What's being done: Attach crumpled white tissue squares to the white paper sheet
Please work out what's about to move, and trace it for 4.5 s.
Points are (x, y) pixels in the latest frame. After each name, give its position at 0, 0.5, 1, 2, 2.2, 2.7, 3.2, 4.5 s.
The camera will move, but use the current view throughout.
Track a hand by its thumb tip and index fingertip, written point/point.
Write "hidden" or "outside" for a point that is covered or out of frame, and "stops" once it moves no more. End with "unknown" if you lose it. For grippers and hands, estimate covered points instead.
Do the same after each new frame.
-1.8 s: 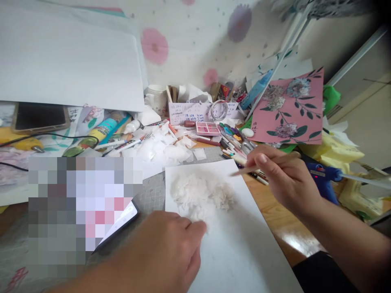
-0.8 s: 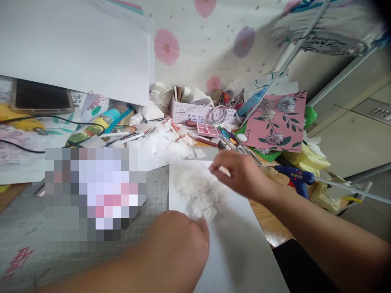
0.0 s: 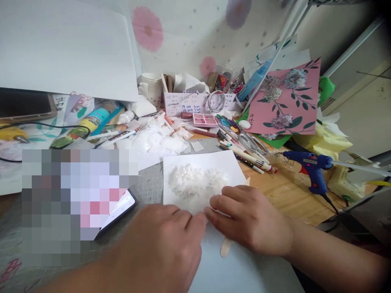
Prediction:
wooden craft stick: (229, 238) (280, 199) (238, 209) (264, 190) (256, 193) (243, 198) (241, 200) hidden
left hand: (187, 237)/(194, 239) (181, 239)/(197, 225) (178, 230)/(191, 225) (179, 221)/(182, 232) (186, 227)/(201, 212) (185, 240)/(202, 220) (185, 236)/(199, 221) unknown
right hand: (212, 215)/(216, 220) (275, 185)/(251, 200) (216, 210)/(223, 219) (242, 192)/(243, 198) (241, 201)/(239, 197) (238, 203)/(231, 198) (233, 205)/(230, 206) (201, 143)/(194, 142)

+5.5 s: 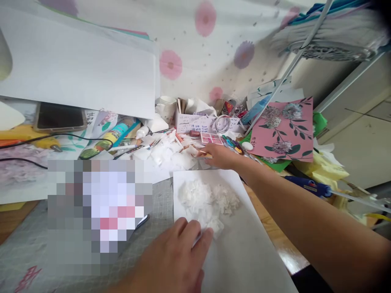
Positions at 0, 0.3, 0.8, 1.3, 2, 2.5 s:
wooden craft stick: hidden hidden (233, 236) (239, 228) (249, 216) (251, 233)
white tissue square: hidden (205, 141) (212, 224) (214, 224) (213, 225) (214, 221)
left hand: (192, 268)/(212, 236) (193, 267)/(213, 236) (191, 264)/(212, 240) (191, 267)/(210, 237) (194, 265)/(210, 230) (197, 254)/(206, 221)
right hand: (202, 161)/(201, 157) (204, 156)/(206, 157) (222, 228)/(222, 236) (235, 220)/(225, 225) (233, 217)/(231, 226) (225, 231)/(226, 237)

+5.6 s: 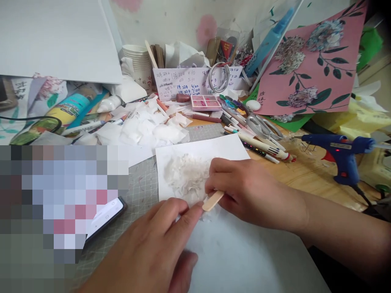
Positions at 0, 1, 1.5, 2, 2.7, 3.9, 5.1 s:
wooden craft stick: (217, 197) (217, 197) (236, 235) (223, 210) hidden hidden hidden
white tissue square: hidden hidden hidden hidden hidden (165, 132) (210, 209)
left hand: (182, 247)/(204, 210) (181, 246)/(207, 218) unknown
right hand: (220, 192)/(212, 199) (221, 194)/(216, 200) (219, 211)/(217, 215) (215, 194)/(201, 200) (206, 148)/(204, 153) (165, 137)/(164, 131) (246, 203)/(221, 199)

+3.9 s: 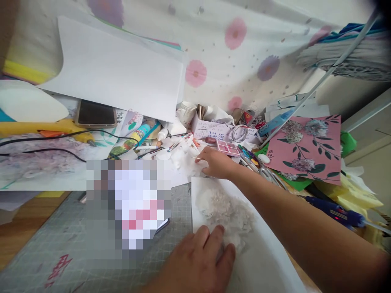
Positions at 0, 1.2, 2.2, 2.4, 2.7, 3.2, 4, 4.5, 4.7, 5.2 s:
wooden craft stick: hidden hidden (280, 267) (292, 245) (297, 244) (312, 265) (272, 225) (288, 214) (294, 226) (289, 220)
white tissue square: (199, 164) (236, 239) (234, 237) (235, 238) (236, 238) (243, 235) (240, 234) stops
left hand: (218, 262)/(230, 249) (210, 273)/(229, 243) (211, 275)/(226, 245) (210, 272)/(227, 242) (213, 271)/(228, 242) (213, 271)/(231, 238) (215, 272)/(231, 244) unknown
right hand: (199, 168)/(198, 162) (274, 233)/(253, 228) (251, 255)/(243, 255) (272, 245)/(262, 243) (275, 242)/(264, 239) (280, 260)/(267, 252) (260, 223)/(253, 233) (275, 211)/(268, 220) (279, 220)/(274, 231) (274, 217)/(273, 232)

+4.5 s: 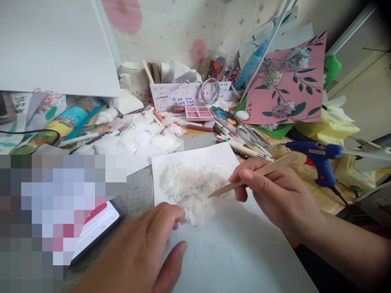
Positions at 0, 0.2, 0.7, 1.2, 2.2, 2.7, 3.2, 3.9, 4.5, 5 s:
wooden craft stick: (254, 175) (259, 188) (255, 181) (250, 200) (236, 195) (251, 192) (258, 194) (249, 199) (251, 209) (252, 219)
white tissue square: (199, 211) (199, 211) (199, 211) (207, 208) (205, 206) (206, 209) (210, 207) (206, 207) stops
right hand: (238, 175)/(232, 188) (241, 185)/(237, 200) (237, 184)/(237, 200) (231, 206)/(225, 213) (215, 201)/(212, 206) (232, 198)/(232, 210) (235, 200)/(237, 217) (226, 205)/(223, 212) (228, 216)/(225, 223) (230, 225)/(223, 228)

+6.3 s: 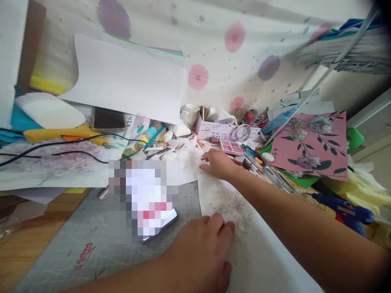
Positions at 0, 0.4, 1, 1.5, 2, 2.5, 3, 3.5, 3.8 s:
wooden craft stick: hidden hidden (258, 220) (266, 221) (329, 228) (301, 255) (297, 250) (268, 214) (295, 237)
white tissue square: hidden hidden (242, 226) (249, 232) (248, 229) (248, 229) (246, 227) stops
left hand: (227, 268)/(234, 227) (224, 266)/(234, 229) (220, 256)/(236, 227) (222, 268)/(244, 250) (225, 264)/(241, 234) (223, 267)/(236, 234) (223, 265)/(238, 232) (226, 264)/(243, 235) (226, 265)/(238, 238)
right hand: (200, 165)/(202, 161) (204, 156)/(208, 158) (250, 225)/(252, 230) (254, 230)/(259, 237) (310, 219)/(287, 226) (276, 249)/(266, 241) (273, 246)/(261, 237) (255, 213)/(254, 219) (275, 232)/(272, 235)

